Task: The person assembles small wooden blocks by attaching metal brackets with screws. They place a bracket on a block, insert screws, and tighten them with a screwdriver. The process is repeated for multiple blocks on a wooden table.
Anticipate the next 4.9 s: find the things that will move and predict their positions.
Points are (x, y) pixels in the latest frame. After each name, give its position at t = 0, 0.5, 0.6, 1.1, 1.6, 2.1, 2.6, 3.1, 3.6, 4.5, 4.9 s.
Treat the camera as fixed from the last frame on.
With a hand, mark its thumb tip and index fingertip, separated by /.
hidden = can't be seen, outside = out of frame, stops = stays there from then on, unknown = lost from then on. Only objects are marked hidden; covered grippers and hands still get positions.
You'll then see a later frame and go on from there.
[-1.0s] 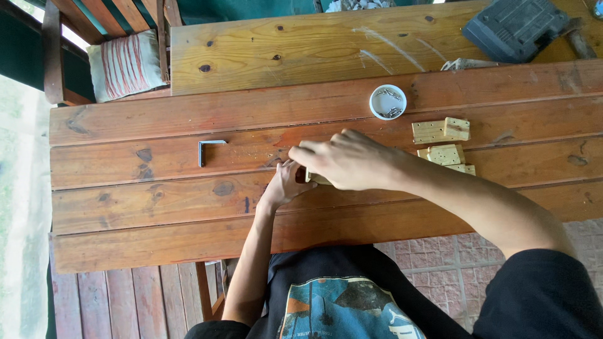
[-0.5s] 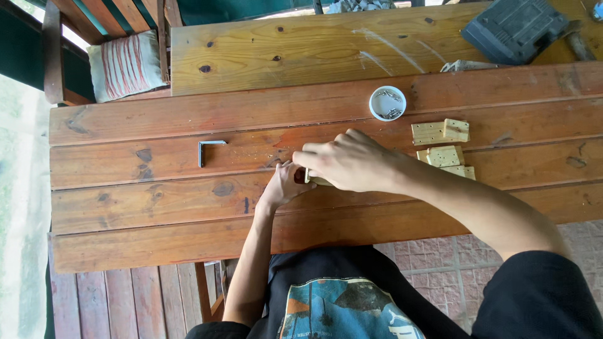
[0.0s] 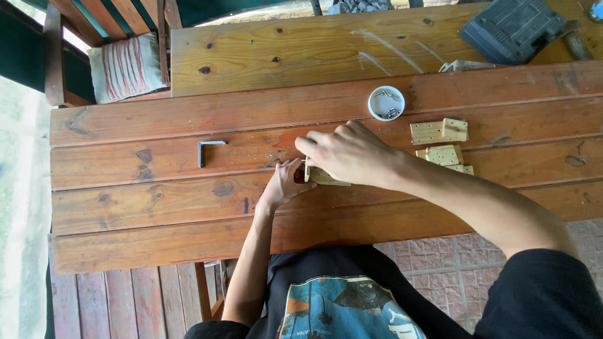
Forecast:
right hand: (309, 159)/(310, 151) (306, 153)/(321, 134) (307, 168)/(293, 137) (318, 164)/(313, 154) (306, 165)/(327, 150) (326, 159)/(313, 141) (312, 161)/(319, 133) (320, 156)/(329, 140) (337, 159)/(312, 141) (320, 157)/(317, 133) (328, 144)/(325, 140)

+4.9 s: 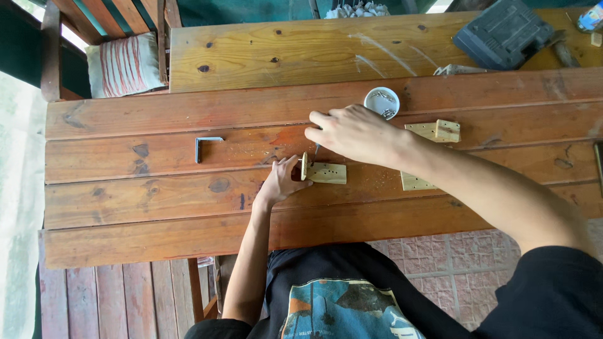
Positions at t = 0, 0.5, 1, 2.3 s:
screwdriver with green and black handle: (318, 147) (314, 155) (324, 159) (359, 145)
left hand: (312, 185)/(302, 170) (312, 185)/(303, 167) (312, 186)/(305, 163) (327, 177)/(323, 154)
right hand: (325, 139)/(322, 135) (315, 149)/(330, 144) (328, 142)/(343, 153) (373, 159)/(380, 154)

